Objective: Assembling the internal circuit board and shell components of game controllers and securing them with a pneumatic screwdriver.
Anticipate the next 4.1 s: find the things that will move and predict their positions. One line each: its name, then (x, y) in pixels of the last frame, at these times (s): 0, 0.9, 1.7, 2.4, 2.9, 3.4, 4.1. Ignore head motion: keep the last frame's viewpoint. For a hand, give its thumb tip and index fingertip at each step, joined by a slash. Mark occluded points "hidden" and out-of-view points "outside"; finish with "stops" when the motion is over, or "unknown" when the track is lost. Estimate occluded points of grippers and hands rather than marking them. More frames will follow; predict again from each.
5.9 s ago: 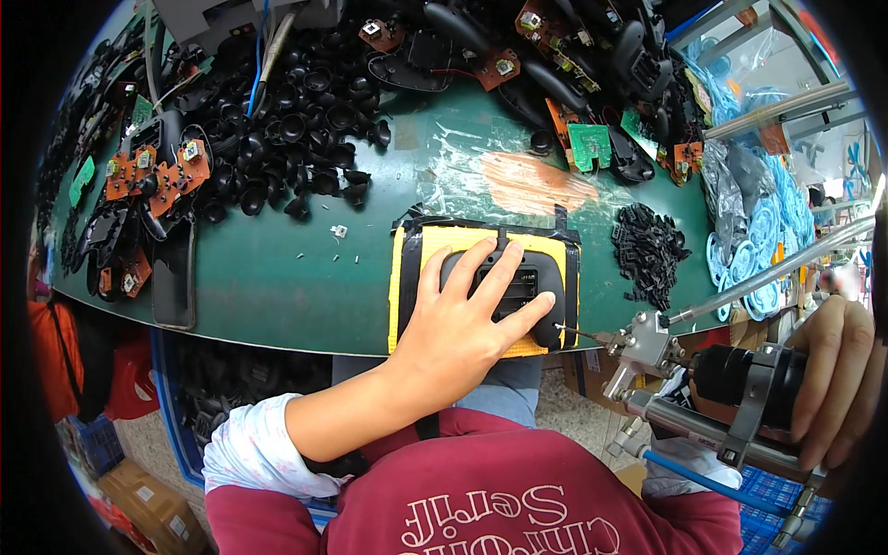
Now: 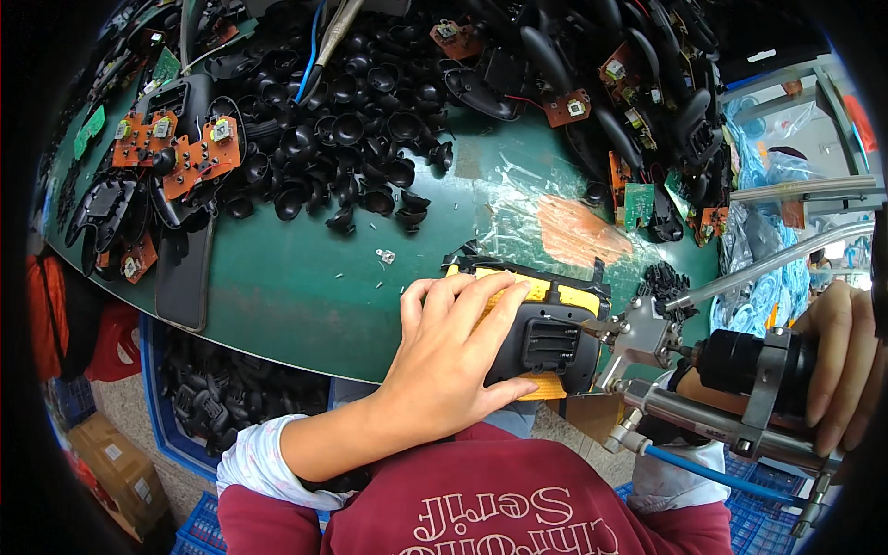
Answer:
black game controller: (534, 343) (542, 340) (542, 338) (549, 346) (490, 355) hidden hidden
pneumatic screwdriver with blue hose: hidden (645, 526) (759, 443) (794, 157) stops
black controller shell with wired circuit board: (666, 218) (666, 218) (666, 218) (666, 218) (666, 218) (675, 212) (587, 356)
left hand: (519, 390)/(528, 285) (493, 393)/(536, 307) (502, 395)/(531, 317) (528, 392)/(532, 317) (446, 382)/(429, 345) (391, 417)/(392, 381) (586, 349)/(542, 296)

